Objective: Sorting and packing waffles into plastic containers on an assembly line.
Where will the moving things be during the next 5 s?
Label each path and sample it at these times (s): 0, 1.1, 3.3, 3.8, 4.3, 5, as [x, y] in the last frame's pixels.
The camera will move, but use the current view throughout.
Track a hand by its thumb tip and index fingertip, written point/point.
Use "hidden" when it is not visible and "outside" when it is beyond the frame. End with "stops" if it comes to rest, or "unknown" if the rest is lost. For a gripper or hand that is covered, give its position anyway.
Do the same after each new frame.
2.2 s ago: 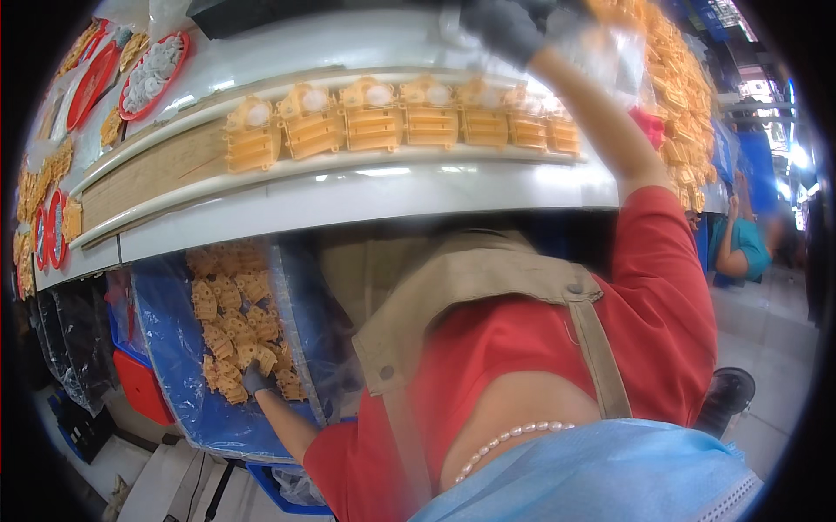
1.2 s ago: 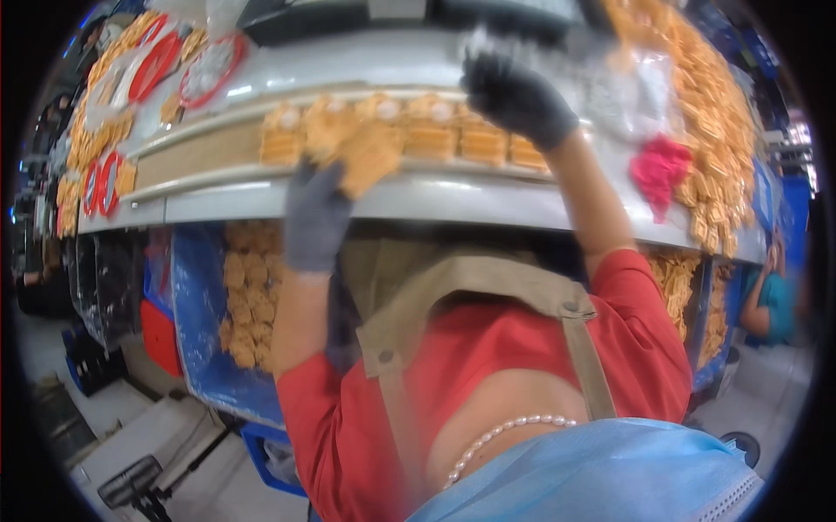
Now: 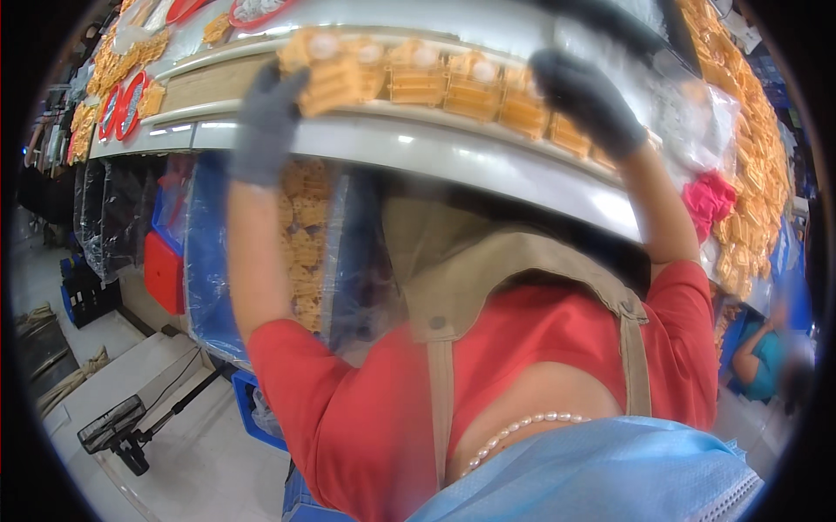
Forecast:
orange plastic housing: [323, 72] [315, 98] [280, 126] stops
orange plastic housing: hidden hidden [277, 327] [247, 326] [348, 196] [432, 187]
small white plastic gear: [323, 46] [322, 78] [288, 105] stops
small white plastic gear: hidden hidden hidden [633, 33] [573, 65] [432, 162]
left hand: [302, 70]/[305, 53] [259, 93]/[258, 89] [278, 338]/[269, 331] [248, 331]/[249, 318] [345, 222]/[340, 177] [433, 210]/[418, 169]
right hand: [544, 69]/[529, 66] [671, 120]/[671, 115] [605, 65]/[603, 67] [637, 46]/[629, 45] [549, 100]/[529, 96] [452, 163]/[446, 152]

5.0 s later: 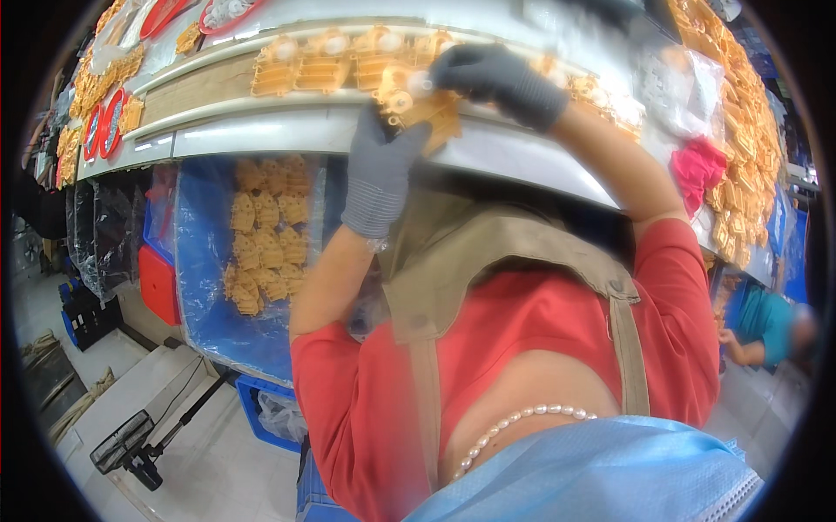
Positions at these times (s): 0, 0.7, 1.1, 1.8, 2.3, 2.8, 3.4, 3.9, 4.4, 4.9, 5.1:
orange plastic housing: [421, 107] [427, 109] [432, 120] [433, 106] [214, 75] [220, 90] [247, 51] hidden hidden hidden hidden
small white plastic gear: [419, 84] [441, 89] [448, 99] [431, 83] [211, 57] [228, 72] hidden hidden hidden hidden hidden
left hand: [423, 124]/[407, 95] [426, 117]/[417, 89] [430, 125]/[424, 98] [434, 127]/[420, 96] [196, 75]/[204, 68] [205, 89]/[211, 83] [249, 44]/[238, 36] [183, 67]/[163, 63] [258, 285]/[236, 288] [235, 277]/[224, 272] [239, 275]/[229, 270]
right hand: [438, 79]/[432, 78] [442, 68]/[439, 67] [467, 98]/[460, 80] [458, 69]/[453, 78] [546, 49]/[525, 56] [630, 98]/[616, 96] [646, 56]/[652, 55] [665, 33]/[662, 30] [649, 30]/[651, 27] [628, 35]/[626, 24] [622, 22]/[618, 19]

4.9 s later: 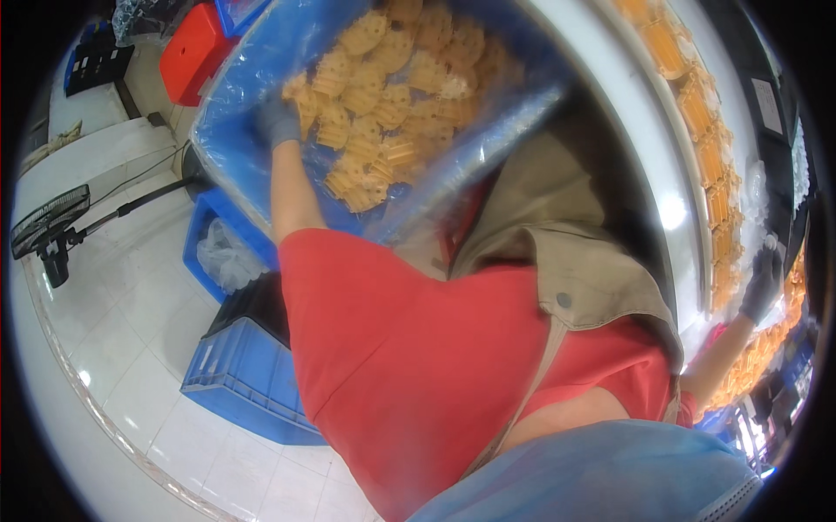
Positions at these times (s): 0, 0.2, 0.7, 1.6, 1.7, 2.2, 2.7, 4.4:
orange plastic housing: [332, 73] [332, 73] [328, 69] [335, 64] [342, 58] [319, 73] [310, 1] outside
left hand: [288, 98]/[279, 85] [294, 99]/[287, 86] [328, 91]/[323, 86] [337, 76]/[320, 57] [346, 71]/[328, 57] [313, 81]/[306, 73] outside outside
right hand: [765, 252]/[770, 244] [773, 250]/[772, 241] [766, 247]/[766, 237] [763, 265]/[766, 256] [765, 274]/[768, 266] [754, 259]/[757, 246] [758, 264]/[759, 253] [759, 268]/[758, 258]

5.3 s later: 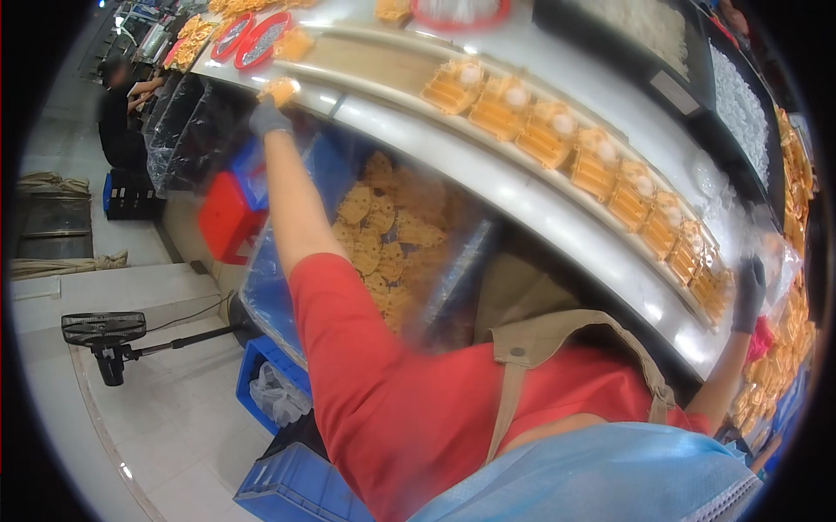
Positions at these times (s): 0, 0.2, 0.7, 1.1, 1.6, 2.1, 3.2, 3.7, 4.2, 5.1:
orange plastic housing: [278, 93] [276, 85] [293, 78] [283, 90] [268, 88] [255, 67] [280, 91] stops
orange plastic housing: hidden hidden hidden hidden hidden hidden [329, 236] [324, 259] [322, 254] [385, 245]
left hand: [272, 94]/[271, 93] [265, 86]/[272, 90] [280, 93]/[280, 88] [283, 96]/[286, 91] [274, 92]/[272, 93] [247, 74]/[248, 78] [326, 240]/[319, 242] [323, 254]/[311, 250] [311, 252]/[309, 252] [381, 260]/[390, 244]
right hand: [749, 263]/[746, 254] [745, 260]/[744, 250] [737, 241]/[734, 232] [737, 243]/[733, 234] [735, 246]/[733, 237] [727, 231]/[726, 221] [741, 254]/[740, 246] [714, 210]/[711, 217] [714, 195]/[714, 201] [757, 226]/[751, 224]

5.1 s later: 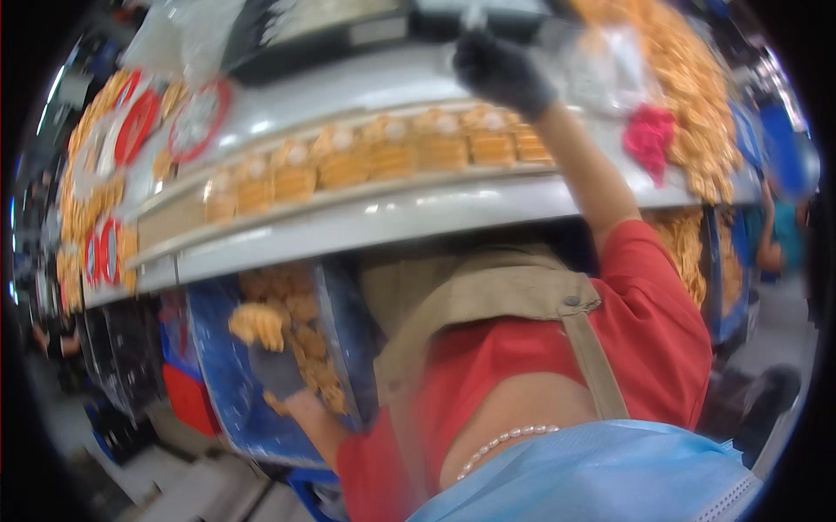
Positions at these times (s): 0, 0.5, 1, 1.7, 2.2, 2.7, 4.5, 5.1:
orange plastic housing: [257, 325] [334, 226] [347, 205] [346, 199] [359, 199] [353, 204] hidden hidden
small white plastic gear: [473, 18] [367, 165] [363, 175] [365, 172] [366, 166] [353, 177] hidden hidden
left hand: [262, 338]/[261, 322] [321, 241]/[314, 218] [335, 221]/[322, 201] [325, 212]/[323, 195] [336, 214]/[332, 197] [321, 221]/[322, 201] [170, 260]/[167, 254] [276, 329]/[261, 330]
right hand: [485, 31]/[476, 37] [357, 183]/[356, 174] [348, 180]/[349, 173] [344, 194]/[334, 167] [340, 183]/[320, 162] [326, 187]/[310, 169] [561, 53]/[556, 42] [528, 27]/[532, 23]

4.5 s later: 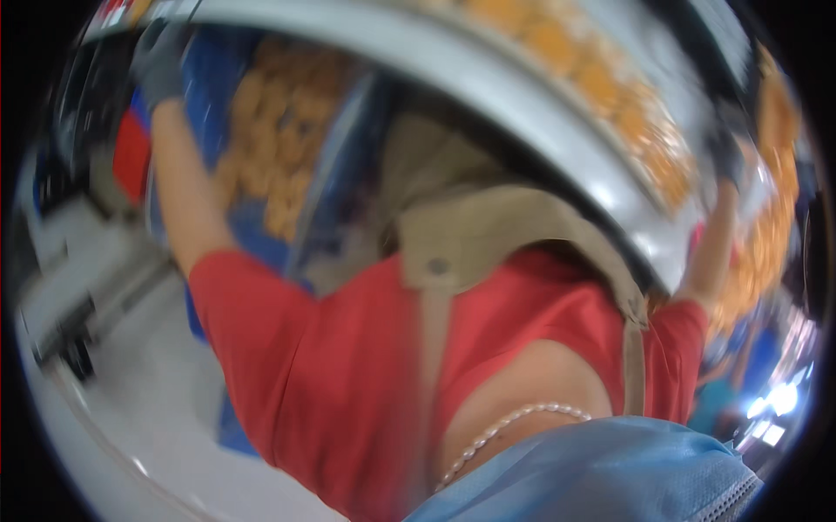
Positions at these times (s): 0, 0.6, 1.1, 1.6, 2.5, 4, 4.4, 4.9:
orange plastic housing: hidden [249, 130] [257, 149] [247, 161] [239, 135] [425, 54] outside outside
small white plastic gear: hidden hidden hidden hidden [719, 69] [435, 19] outside outside
left hand: [185, 15]/[185, 7] [263, 140]/[244, 132] [253, 161]/[246, 153] [245, 171]/[240, 161] [236, 143]/[240, 129] [389, 47]/[395, 17] outside outside
right hand: [722, 147]/[727, 137] [725, 107]/[727, 106] [717, 109]/[717, 98] [690, 52]/[688, 50] [719, 81]/[712, 81] [573, 66]/[559, 63] [646, 128]/[628, 124] [699, 193]/[696, 182]

